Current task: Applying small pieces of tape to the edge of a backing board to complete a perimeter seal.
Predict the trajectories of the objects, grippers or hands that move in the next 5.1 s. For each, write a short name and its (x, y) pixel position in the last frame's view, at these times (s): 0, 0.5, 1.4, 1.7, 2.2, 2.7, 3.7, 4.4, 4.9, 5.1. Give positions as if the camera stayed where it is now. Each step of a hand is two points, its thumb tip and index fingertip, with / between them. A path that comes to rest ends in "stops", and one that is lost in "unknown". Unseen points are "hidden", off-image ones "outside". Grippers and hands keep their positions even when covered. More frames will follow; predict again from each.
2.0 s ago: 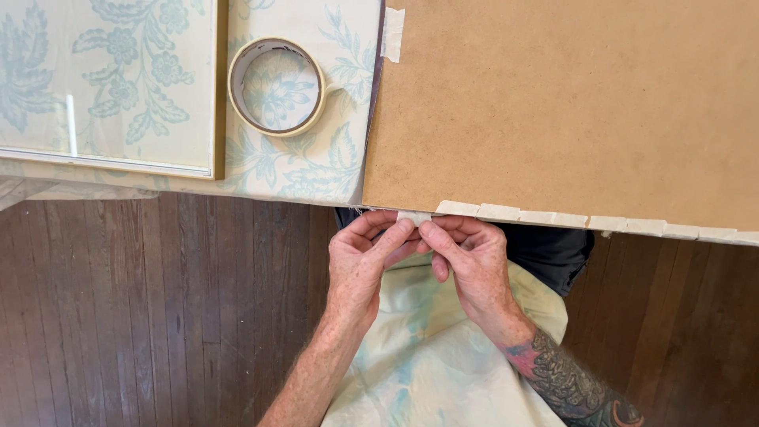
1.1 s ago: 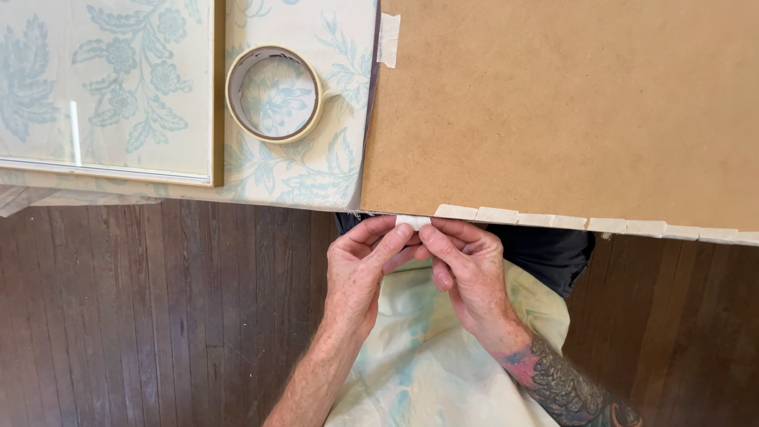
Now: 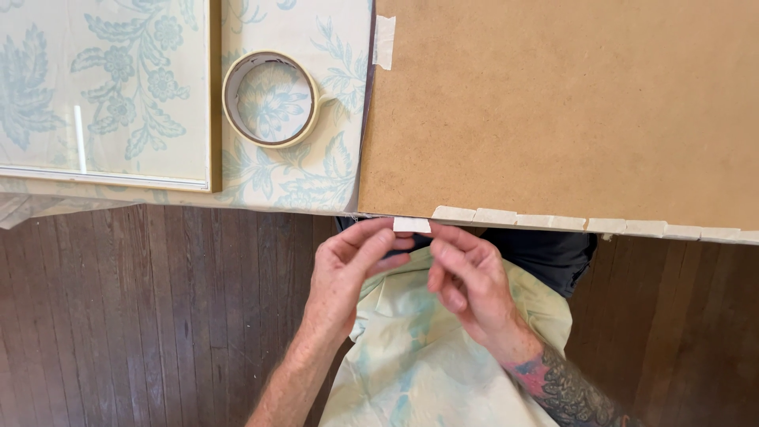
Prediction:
small piece of masking tape: (412, 224) (408, 228) (407, 229) (408, 222) (404, 226) (409, 225) (406, 222) (404, 209) (405, 215) (404, 216)
left hand: (391, 234)/(400, 223) (394, 223)/(398, 207) (398, 226)/(396, 215) (402, 219)/(397, 214) (394, 215)/(390, 216) (403, 223)/(391, 218) (389, 216)/(380, 227) (404, 205)/(377, 200) (400, 207)/(386, 180) (390, 212)/(380, 177)
right hand: (437, 246)/(423, 227) (424, 230)/(427, 212) (410, 218)/(417, 212) (414, 213)/(414, 214) (422, 213)/(420, 218) (419, 222)/(422, 219) (424, 219)/(427, 223) (402, 224)/(429, 218) (408, 222)/(426, 218) (415, 220)/(431, 199)

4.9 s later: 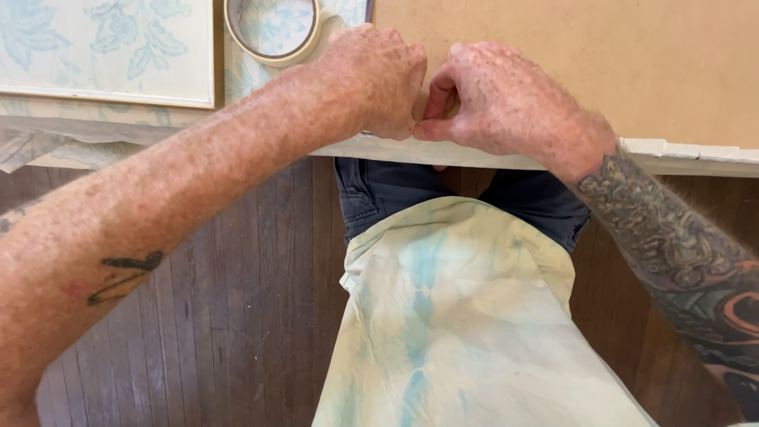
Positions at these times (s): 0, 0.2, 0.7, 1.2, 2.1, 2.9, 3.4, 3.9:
left hand: (407, 128)/(393, 103) (398, 129)/(387, 98) (392, 134)/(371, 127) (397, 115)/(382, 118) outside outside outside outside
right hand: (416, 136)/(434, 134) (423, 136)/(440, 113) (438, 135)/(444, 105) (445, 122)/(442, 106) (525, 18)/outside outside outside outside

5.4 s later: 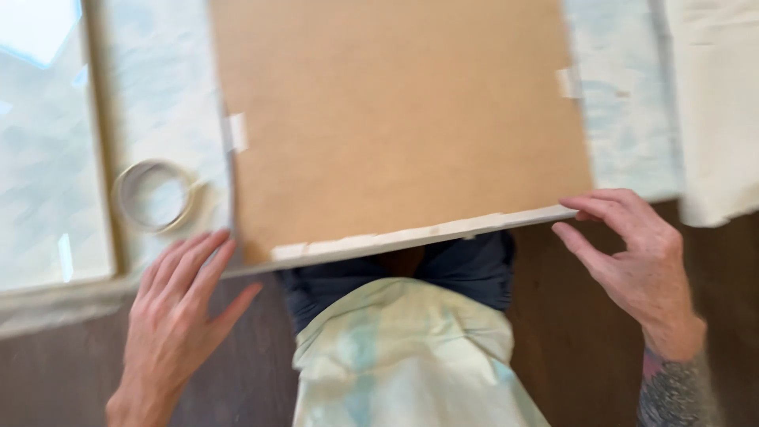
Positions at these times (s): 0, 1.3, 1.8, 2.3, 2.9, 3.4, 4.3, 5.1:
roll of masking tape: (155, 197) (154, 195) (164, 191) (162, 199) (165, 185) (172, 184) stops
small piece of masking tape: hidden hidden (214, 183) (202, 179) (280, 278) (274, 302) (283, 285) (283, 270)
left hand: (256, 282)/(231, 242) (191, 212)/(180, 171) (201, 192)/(206, 179) (192, 177)/(199, 180) (210, 190)/(192, 150) (276, 308)/(286, 309) (261, 288)/(274, 280) (265, 276)/(274, 273)
right hand: (558, 223)/(564, 203) (201, 193)/(195, 174) (211, 195)/(199, 174) (199, 179)/(197, 174) (286, 282)/(284, 278) (284, 306)/(292, 311) (294, 288)/(296, 287) (295, 275)/(299, 274)

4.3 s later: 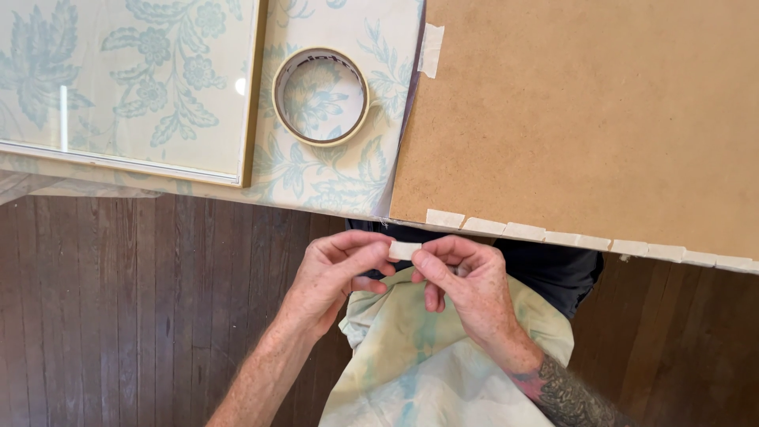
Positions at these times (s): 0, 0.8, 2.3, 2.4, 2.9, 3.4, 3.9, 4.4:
small piece of masking tape: (404, 250) (407, 233) (407, 229) (406, 230) (406, 231) (403, 234) (394, 255) (403, 238)
left hand: (385, 248)/(391, 240) (394, 236)/(395, 233) (391, 230)/(393, 229) (392, 230)/(393, 229) (393, 231)/(394, 230) (385, 238)/(387, 233) (372, 219)/(391, 209) (384, 208)/(388, 212)
right hand: (418, 258)/(415, 256) (419, 243)/(415, 240) (418, 237)/(415, 234) (419, 237)/(415, 236) (420, 240)/(415, 235) (411, 244)/(410, 241) (404, 264)/(399, 260) (412, 247)/(405, 249)

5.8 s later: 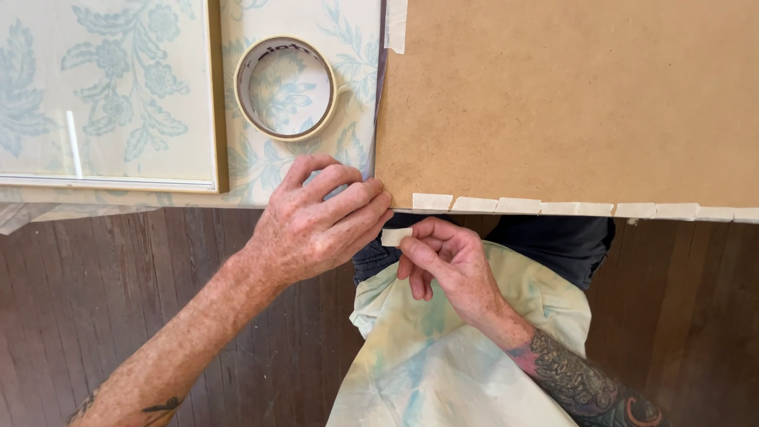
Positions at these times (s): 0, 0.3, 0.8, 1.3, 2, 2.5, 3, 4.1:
small piece of masking tape: (396, 236) (396, 231) (394, 221) stops
right hand: (405, 241)/(405, 250) (406, 236)/(407, 247) (404, 228)/(400, 236) (399, 225)/(394, 232) (397, 227)/(394, 231) (389, 224)/(383, 228) (397, 222)/(393, 226) (403, 223)/(401, 225)

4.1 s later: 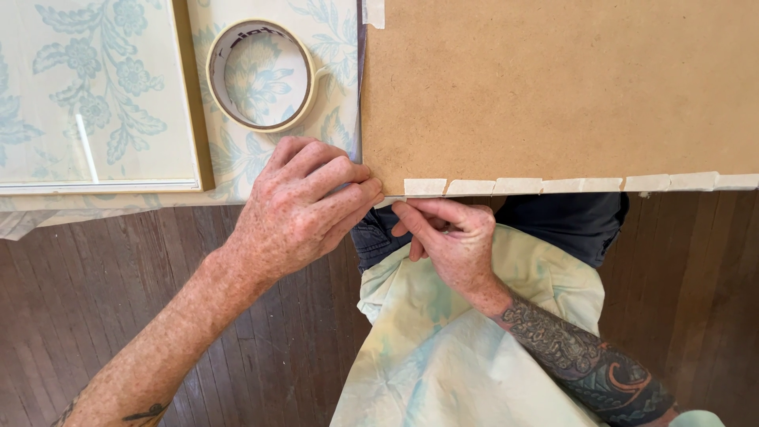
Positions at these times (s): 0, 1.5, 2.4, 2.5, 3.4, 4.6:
left hand: (377, 188)/(372, 188) (377, 188)/(372, 188) (393, 211)/(376, 184) (390, 205)/(376, 186) (366, 199)/(376, 209) (368, 193)/(375, 204)

